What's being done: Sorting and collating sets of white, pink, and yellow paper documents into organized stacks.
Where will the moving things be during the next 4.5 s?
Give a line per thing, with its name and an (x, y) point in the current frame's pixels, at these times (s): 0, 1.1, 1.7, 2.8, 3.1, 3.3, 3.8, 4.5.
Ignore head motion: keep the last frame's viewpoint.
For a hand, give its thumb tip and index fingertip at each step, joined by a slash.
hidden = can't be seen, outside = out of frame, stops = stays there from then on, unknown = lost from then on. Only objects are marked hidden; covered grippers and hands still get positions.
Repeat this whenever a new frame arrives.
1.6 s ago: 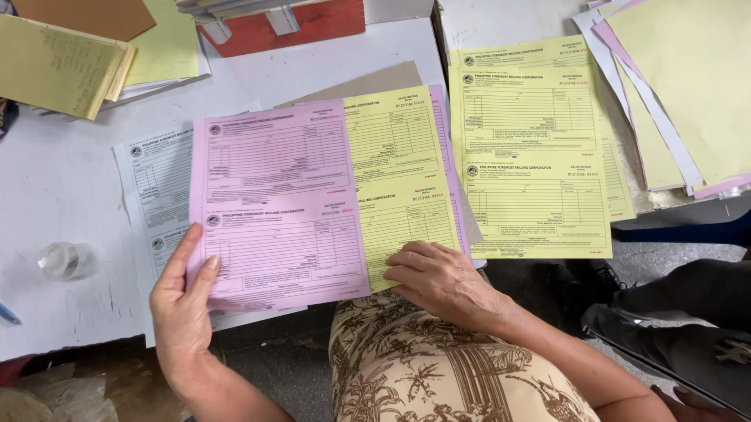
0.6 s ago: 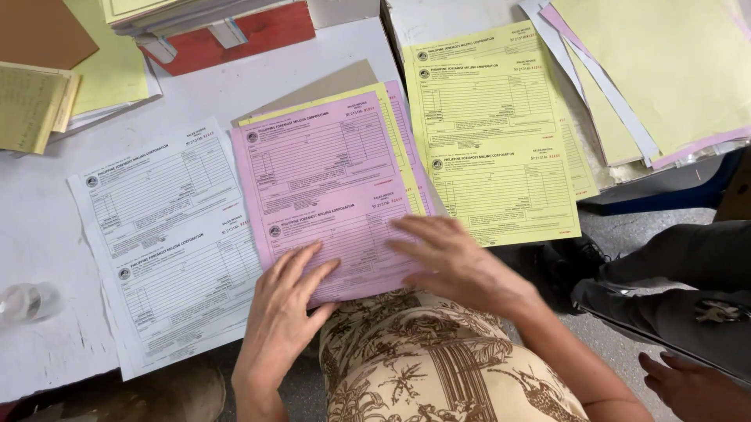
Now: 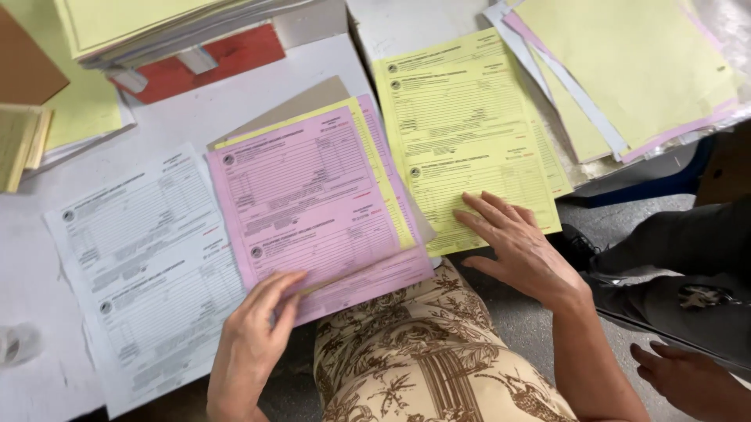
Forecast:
pink invoice sheet: (311, 211) (327, 193) (323, 187) (326, 184) (318, 186) (320, 186) (318, 175) (329, 183)
yellow invoice sheet: (381, 170) (283, 131) (293, 117) (305, 106) (304, 106) (303, 106) (292, 99) (289, 97)
white invoice sheet: (150, 275) (142, 294) (142, 286) (181, 263) (187, 257) (186, 261) (196, 255) (193, 218)
left hand: (302, 304)/(304, 280) (214, 363)/(207, 345) (205, 348)/(199, 349) (116, 347)/(61, 345) (234, 351)/(211, 316) (228, 357)/(221, 331) (216, 344)/(209, 350) (260, 279)/(263, 271)
right hand: (461, 264)/(453, 213) (377, 271)/(344, 260) (374, 274)/(334, 273) (378, 265)/(335, 269) (383, 259)/(313, 252) (377, 254)/(323, 254) (372, 244)/(334, 240) (372, 258)/(343, 252)

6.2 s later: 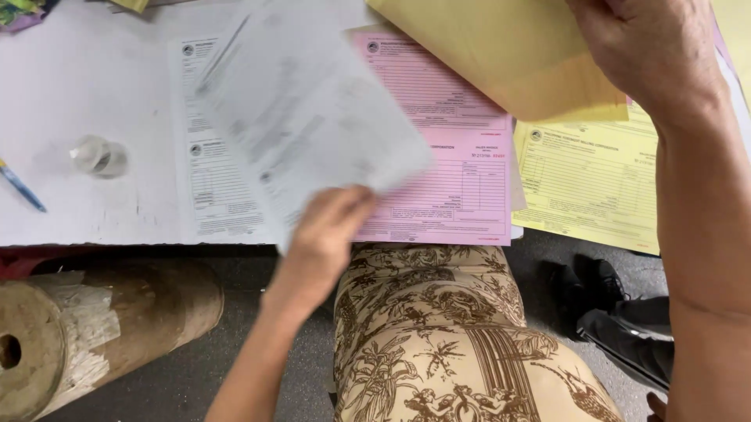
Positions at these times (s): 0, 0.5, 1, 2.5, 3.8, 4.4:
white invoice sheet: (311, 117) (404, 121) (415, 127) (590, 89) hidden hidden
pink invoice sheet: (446, 152) (485, 170) (489, 181) (679, 124) hidden hidden
yellow invoice sheet: (587, 176) (587, 176) (587, 176) (546, 186) (688, 45) (632, 62)
left hand: (348, 211)/(371, 198) (394, 233)/(389, 229) (405, 234)/(399, 230) (427, 213)/(430, 161) outside (591, 5)/outside

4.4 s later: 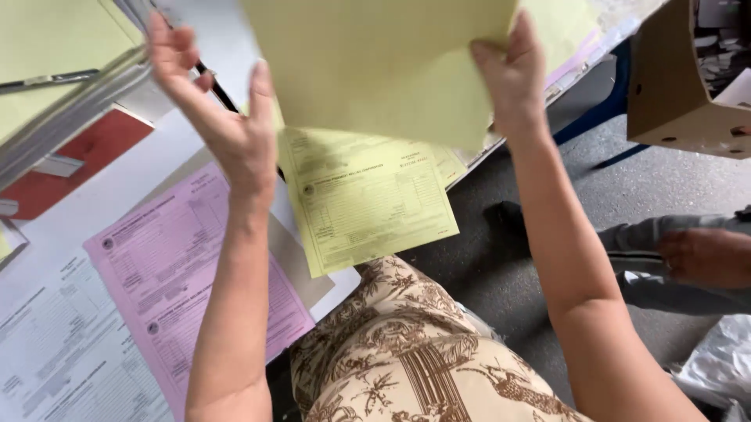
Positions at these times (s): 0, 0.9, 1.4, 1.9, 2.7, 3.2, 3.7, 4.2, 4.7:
white invoice sheet: (65, 358) (65, 358) (110, 362) (187, 287) (160, 252) (113, 236) (148, 265) (219, 228) (215, 222)
pink invoice sheet: (182, 287) (182, 287) (222, 266) (244, 221) (238, 272) (169, 279) (228, 263) (332, 215) (261, 300)
yellow invoice sheet: (370, 193) (370, 193) (370, 193) (370, 193) (369, 110) (377, 112) (357, 144) (356, 208) (290, 281)
left hand: (277, 77)/(197, 37) outside/(122, 381) outside (269, 352)/(263, 322) (234, 331)/(227, 354) (212, 345)/(135, 345) (245, 323)/(171, 334) (308, 291)/(276, 256) (275, 295)/(186, 290)
right hand: (474, 46)/(482, 20) (353, 227)/(334, 213) (315, 330)/(271, 325) (355, 267)/(323, 239) (443, 161)/(416, 157) (444, 187)/(438, 185) (404, 218)/(382, 217) (342, 284)/(312, 303) (308, 254)/(292, 248)

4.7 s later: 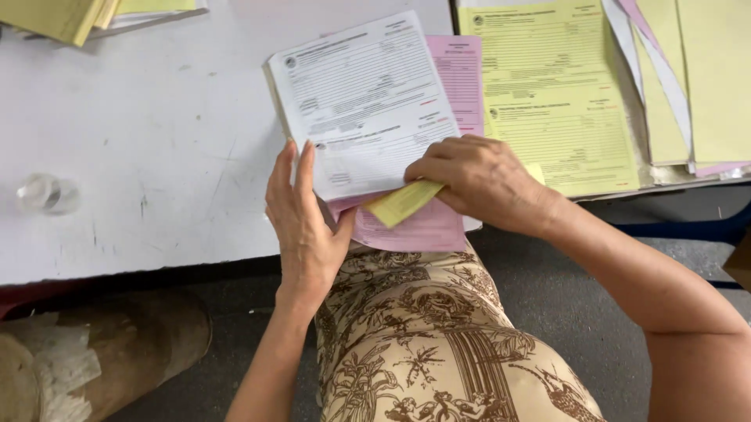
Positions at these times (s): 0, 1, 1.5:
white invoice sheet: (364, 108) (365, 132) (430, 117)
pink invoice sheet: (350, 205) (307, 224) (383, 244)
yellow invoice sheet: (405, 202) (370, 240) (500, 233)
pink invoice sheet: (458, 94) (458, 124) (668, 125)
left hand: (362, 208)/(316, 154) (343, 222)/(283, 184) (466, 219)/(457, 204)
right hand: (420, 187)/(410, 173) (387, 244)/(380, 195) (547, 148)/(536, 132)

